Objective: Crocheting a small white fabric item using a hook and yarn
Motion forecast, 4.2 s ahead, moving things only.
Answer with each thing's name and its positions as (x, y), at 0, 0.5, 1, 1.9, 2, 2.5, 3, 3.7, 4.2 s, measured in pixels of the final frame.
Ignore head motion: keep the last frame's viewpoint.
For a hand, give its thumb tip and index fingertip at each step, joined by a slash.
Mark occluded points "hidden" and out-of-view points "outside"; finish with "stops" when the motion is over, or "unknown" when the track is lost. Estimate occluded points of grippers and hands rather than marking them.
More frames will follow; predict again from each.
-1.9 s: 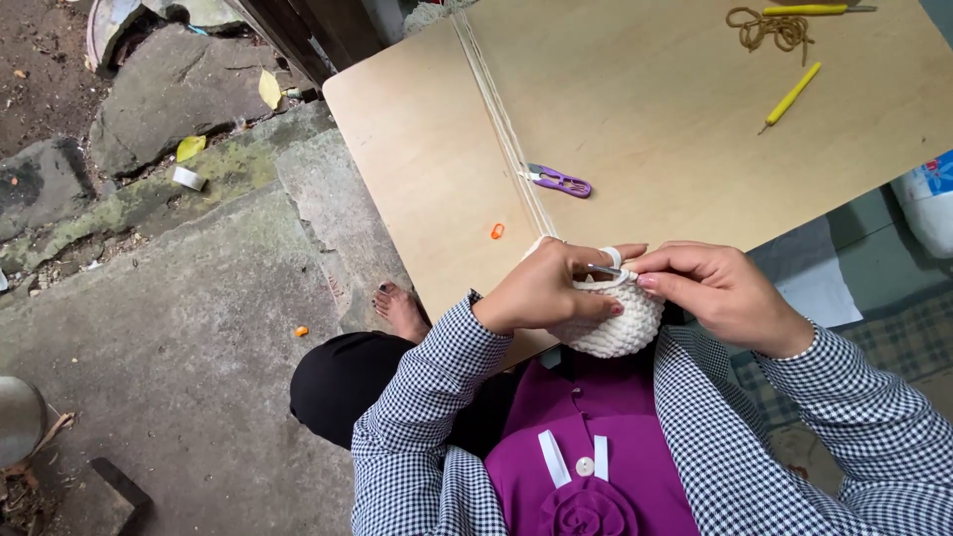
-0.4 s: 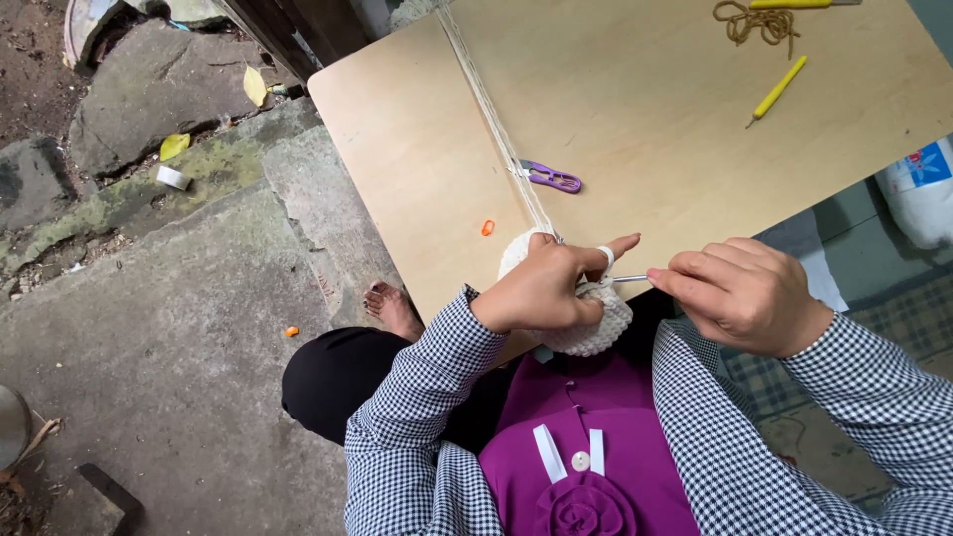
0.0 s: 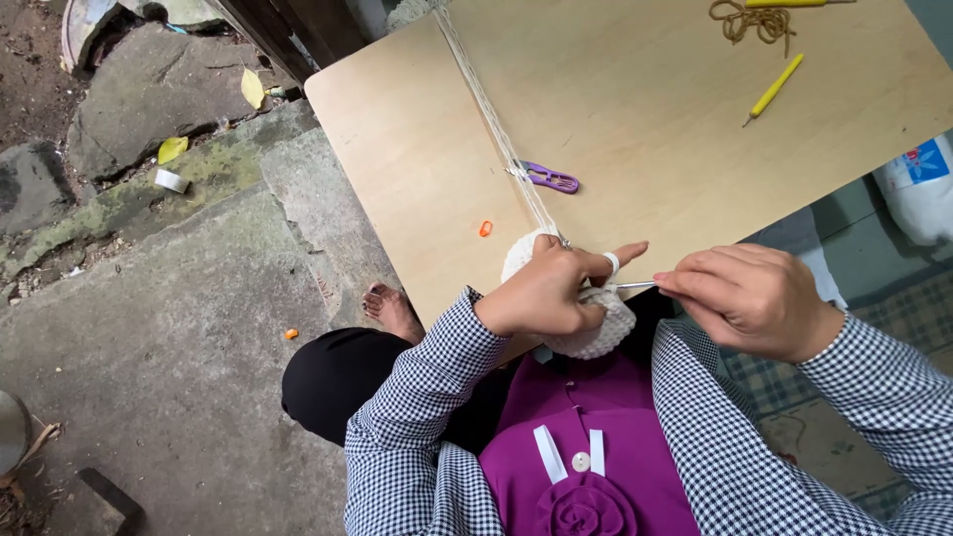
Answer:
white crocheted piece: (593, 325) (594, 323) (587, 333) (602, 308) (602, 311) (590, 327) (606, 264) (606, 296) (582, 230)
pink-handled crochet hook: (648, 283) (645, 280) (648, 291) (631, 273) (628, 275) (623, 287) (631, 248) (657, 276) (634, 261)
left hand: (587, 310)/(578, 292) (590, 308)/(575, 288) (582, 317)/(578, 297) (589, 295)/(592, 277) (588, 293)/(579, 287) (593, 302)/(610, 282) (605, 260)/(612, 228) (593, 284)/(599, 271) (625, 281)/(624, 256)
right hand: (673, 286)/(658, 278) (663, 284)/(653, 278) (682, 297)/(660, 288) (648, 280)/(619, 265) (645, 282)/(615, 273) (676, 300)/(626, 279) (635, 257)/(623, 232) (693, 290)/(671, 278) (647, 272)/(635, 241)

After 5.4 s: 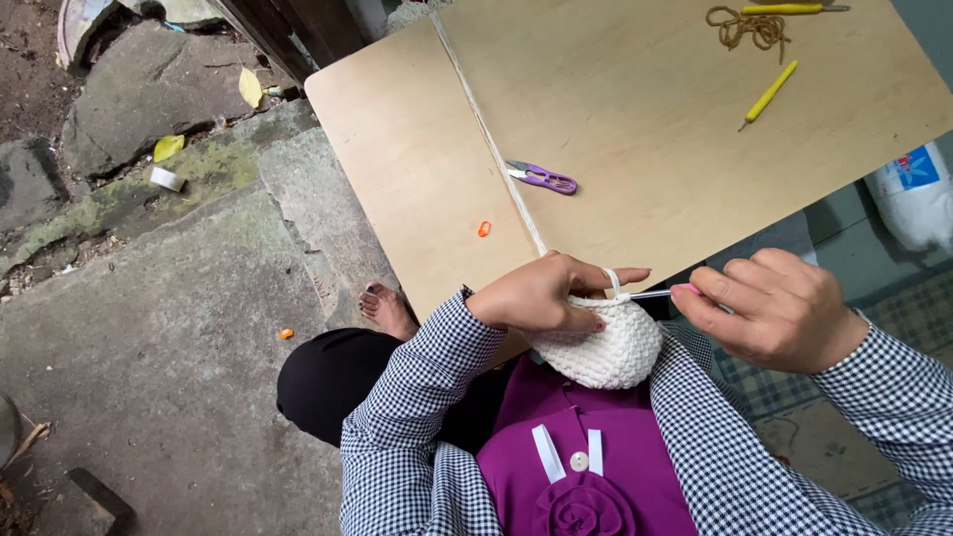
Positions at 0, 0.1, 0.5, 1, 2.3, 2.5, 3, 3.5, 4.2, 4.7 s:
white crocheted piece: (600, 342) (599, 343) (623, 309) (618, 327) (568, 348) (603, 339) (607, 314) (762, 259) (751, 253) (620, 291)
pink-handled crochet hook: (669, 292) (668, 296) (653, 303) (654, 296) (656, 307) (650, 297) (632, 277) (831, 233) (825, 208) (628, 255)
white yarn strands: (488, 141) (488, 142) (491, 142) (493, 137) (490, 139) (491, 135) (484, 127) (450, 173) (438, 235) (433, 192)
left hand: (596, 327)/(622, 309) (596, 329)/(637, 294) (628, 320)/(649, 276) (631, 308)/(642, 246) (578, 320)/(647, 285) (615, 315)/(610, 308) (595, 262)/(609, 259) (470, 174)/(476, 140) (472, 380)/(471, 352) (599, 296)/(589, 250)
right hand: (683, 296)/(682, 294) (695, 304)/(681, 293) (669, 308)/(659, 296) (674, 304)/(657, 294) (673, 314)/(666, 305) (663, 307)/(639, 282) (656, 290)/(627, 273) (856, 275)/(830, 241) (847, 227)/(837, 206) (668, 258)/(633, 251)

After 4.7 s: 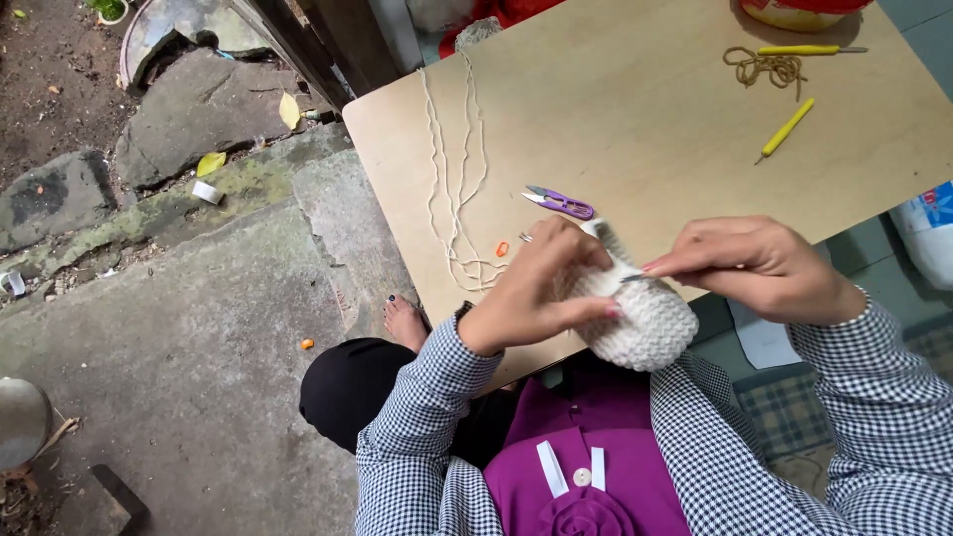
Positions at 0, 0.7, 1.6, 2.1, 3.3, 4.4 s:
white crocheted piece: (634, 310) (628, 288) (628, 304) (602, 262) (581, 247) (620, 244)
pink-handled crochet hook: (643, 275) (602, 268) (616, 267) (615, 279) (651, 278) (660, 296)
left hand: (614, 314)/(606, 269) (580, 290)/(568, 266) (607, 304)/(612, 230) (585, 268)/(606, 235) (607, 279)/(612, 231) (610, 272)/(641, 234)
right hand: (683, 280)/(648, 271) (653, 266)/(609, 266) (657, 267)/(620, 262) (656, 291)/(617, 276) (660, 287)/(616, 266) (671, 307)/(653, 281)

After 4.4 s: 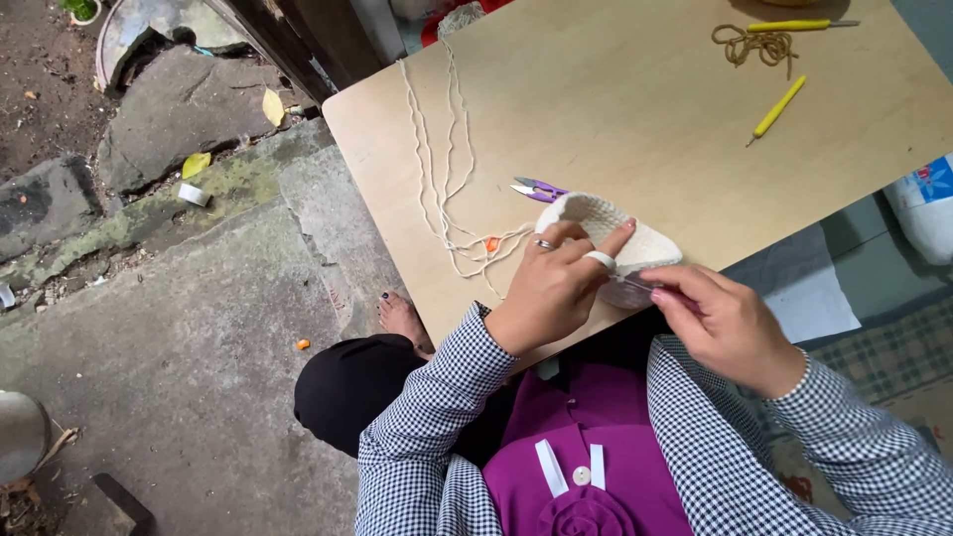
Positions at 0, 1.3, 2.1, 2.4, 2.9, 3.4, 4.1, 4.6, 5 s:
white crocheted piece: (608, 238) (573, 242) (579, 247) (578, 247) (580, 248) (586, 249) (611, 318) (561, 267) (611, 331)
pink-handled crochet hook: (649, 289) (617, 291) (617, 289) (617, 292) (617, 297) (625, 269) (637, 291) (628, 292) (637, 296)
left hand: (598, 266)/(628, 228) (598, 292)/(609, 215) (585, 297)/(616, 222) (596, 299)/(619, 260) (603, 291)/(614, 258) (608, 300)/(601, 201) (621, 303)/(630, 218) (604, 291)/(607, 215) (616, 311)/(615, 211)
right hand: (660, 300)/(642, 275) (625, 294)/(610, 263) (628, 296)/(610, 263) (627, 301)/(612, 268) (623, 303)/(605, 265) (635, 282)/(627, 250) (646, 296)/(643, 285) (631, 291)/(648, 280) (641, 297)/(650, 289)

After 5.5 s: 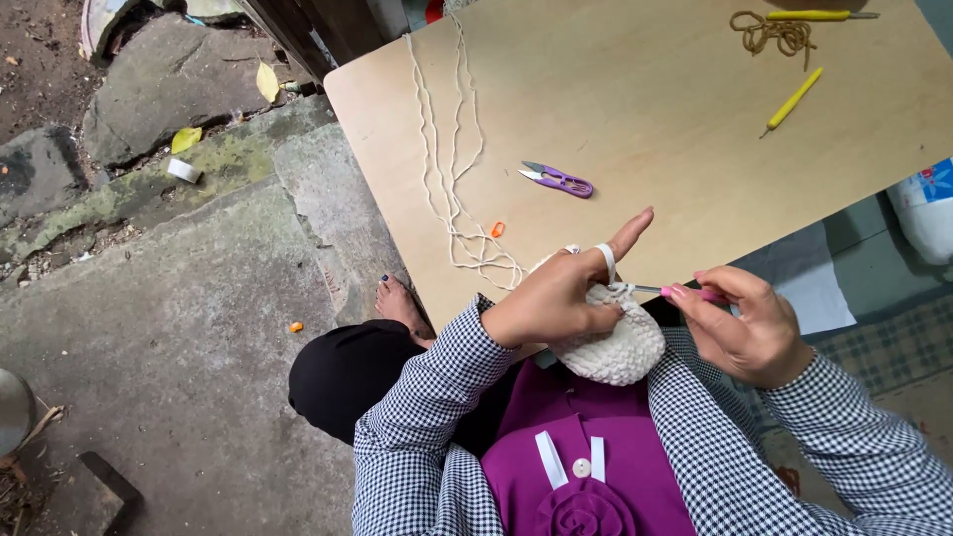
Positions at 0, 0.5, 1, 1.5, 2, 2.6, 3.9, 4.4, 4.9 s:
white crocheted piece: (610, 342) (590, 352) (621, 346) (623, 309) (617, 278) (616, 288) (636, 252) (623, 313) (607, 344)
pink-handled crochet hook: (666, 290) (676, 301) (643, 298) (668, 289) (670, 280) (655, 279) (640, 278) (656, 279) (667, 293)
left hand: (608, 314)/(599, 290) (593, 325)/(596, 304) (623, 321)/(606, 305) (606, 287)/(634, 242) (612, 275)/(637, 238) (606, 290)/(600, 279) (623, 276)/(637, 262) (619, 295)/(619, 279) (603, 318)/(581, 296)
right hand: (683, 299)/(675, 288) (699, 304)/(688, 297) (655, 313)/(632, 284) (695, 290)/(643, 285) (681, 288)/(639, 268) (659, 287)/(645, 281) (642, 287)/(637, 261) (660, 284)/(663, 275) (694, 297)/(671, 293)

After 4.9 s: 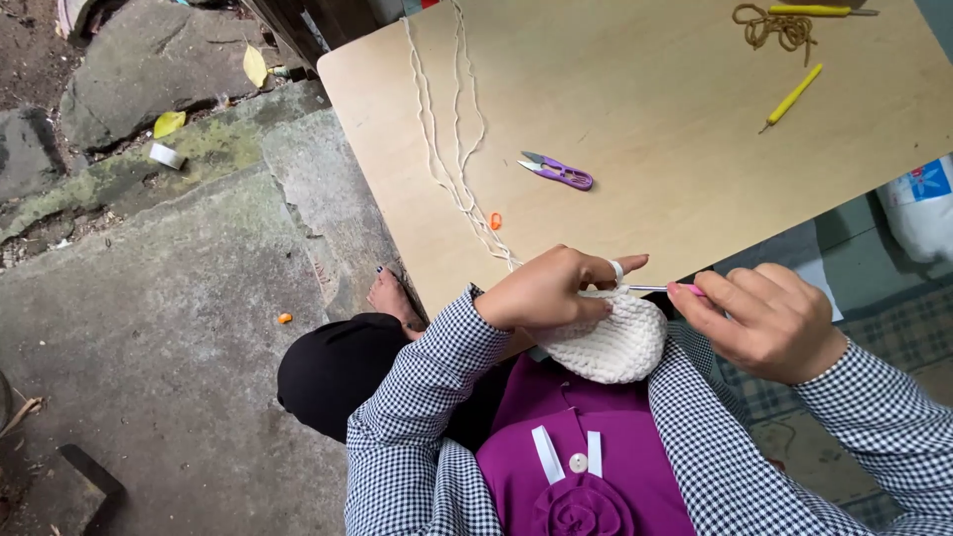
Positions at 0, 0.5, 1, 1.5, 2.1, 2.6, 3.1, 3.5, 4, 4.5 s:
white crocheted piece: (608, 338) (614, 343) (610, 330) (634, 286) (622, 299) (648, 258) (635, 297) (621, 334) (624, 351) (609, 362)
pink-handled crochet hook: (669, 287) (644, 295) (649, 293) (642, 271) (665, 285) (656, 261) (659, 283) (668, 293) (659, 302) (665, 313)
white yarn strands: (460, 179) (459, 178) (458, 173) (472, 167) (475, 157) (493, 138) (490, 157) stops
left hand: (603, 312)/(582, 290) (620, 316)/(618, 309) (600, 300)/(592, 295) (623, 294)/(624, 281) (601, 290)/(608, 275) (643, 289)/(648, 220) (617, 298)/(623, 280) (595, 310)/(596, 295) (592, 321)/(652, 287) (593, 328)/(679, 276)
right hand: (696, 292)/(672, 287) (656, 307)/(627, 288) (688, 304)/(637, 291) (649, 282)/(634, 280) (704, 297)/(673, 285) (665, 276)/(657, 259) (668, 291)/(667, 278) (694, 300)/(678, 289) (678, 308)/(667, 296) (690, 321)/(678, 305)

